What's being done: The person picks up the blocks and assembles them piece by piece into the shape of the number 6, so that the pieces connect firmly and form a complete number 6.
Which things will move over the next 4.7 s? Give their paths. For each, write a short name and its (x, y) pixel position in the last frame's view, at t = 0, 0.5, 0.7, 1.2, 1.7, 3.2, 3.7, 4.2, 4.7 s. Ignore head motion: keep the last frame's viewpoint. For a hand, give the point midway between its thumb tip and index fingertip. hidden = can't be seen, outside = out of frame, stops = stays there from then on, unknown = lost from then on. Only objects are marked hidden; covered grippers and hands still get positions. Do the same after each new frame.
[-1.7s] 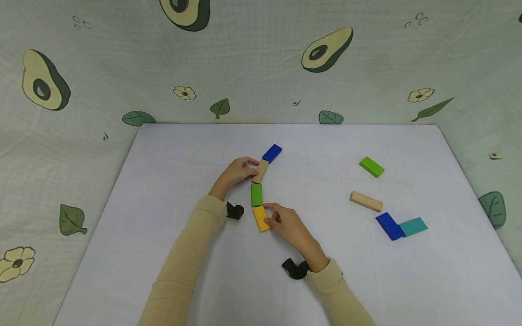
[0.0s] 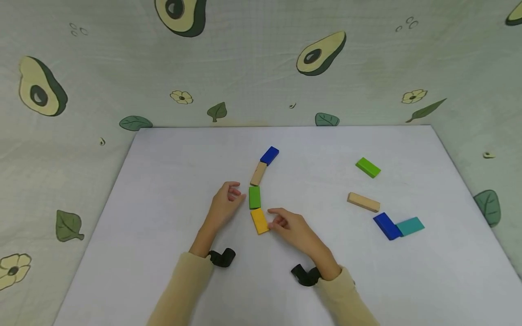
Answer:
teal block: (409, 226) (409, 226) (409, 226) (409, 226) (409, 226) (410, 227) (411, 225) (409, 224) (401, 218)
left hand: (243, 190) (249, 217) (251, 221) (253, 221) stops
right hand: (269, 221) (298, 223) (319, 220) (379, 218) (414, 224) (424, 228) (424, 228) (430, 224) (421, 216)

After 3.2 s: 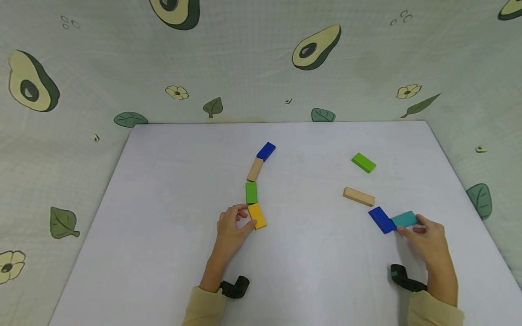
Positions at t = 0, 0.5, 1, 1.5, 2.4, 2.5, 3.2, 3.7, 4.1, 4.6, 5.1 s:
teal block: (405, 220) (405, 219) (403, 218) (396, 211) (346, 216) (341, 217) (314, 221) (298, 227) (289, 230) (285, 230) (283, 226)
right hand: (418, 222) (418, 222) (424, 218) (415, 210) (358, 214) (354, 214) (325, 222) (309, 229) (299, 231) (294, 231) (292, 229)

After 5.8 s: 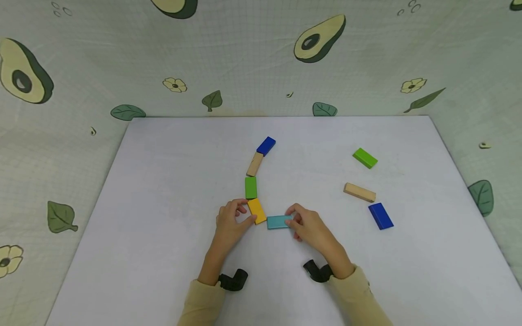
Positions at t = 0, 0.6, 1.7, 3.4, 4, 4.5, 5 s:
right hand: (287, 222) (288, 222) (317, 201) (372, 192) (370, 196) stops

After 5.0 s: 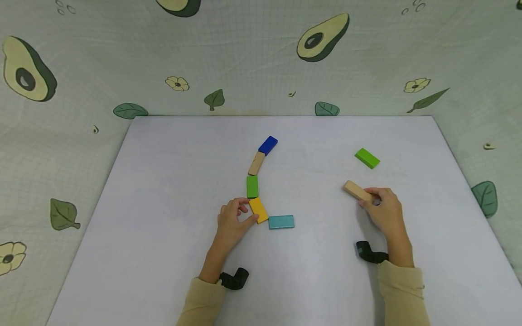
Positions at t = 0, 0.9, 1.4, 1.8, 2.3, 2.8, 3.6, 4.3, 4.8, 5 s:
plain wooden block: (358, 192) (345, 193) (334, 197) (323, 200) (313, 205) (312, 206) (306, 210) stops
right hand: (370, 198) (355, 199) (343, 203) (333, 207) (324, 210) (319, 207) (312, 205) stops

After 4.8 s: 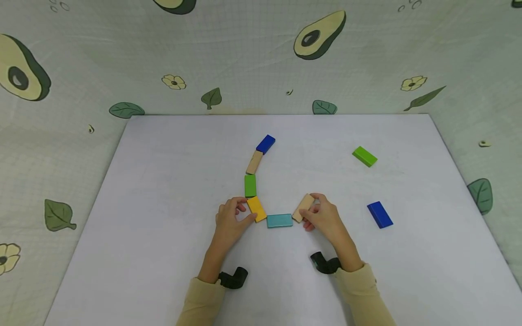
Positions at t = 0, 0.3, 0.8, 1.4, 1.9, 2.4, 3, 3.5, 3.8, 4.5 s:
right hand: (309, 204) (309, 203) (308, 203) (320, 199) (361, 196) (384, 204) (386, 212) (384, 214) (385, 215) (379, 209)

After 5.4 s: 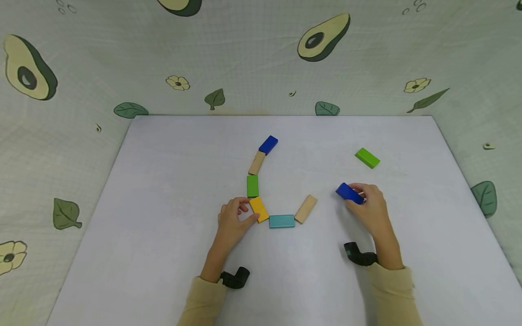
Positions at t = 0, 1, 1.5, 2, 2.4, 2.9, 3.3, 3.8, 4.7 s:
dark blue block: (350, 194) (317, 184) (305, 179) (296, 174) (288, 173) (281, 172) (274, 174) (269, 175) (267, 175)
right hand: (353, 194) (319, 185) (306, 180) (296, 175) (288, 174) (280, 174) (273, 176) (269, 176) (267, 176)

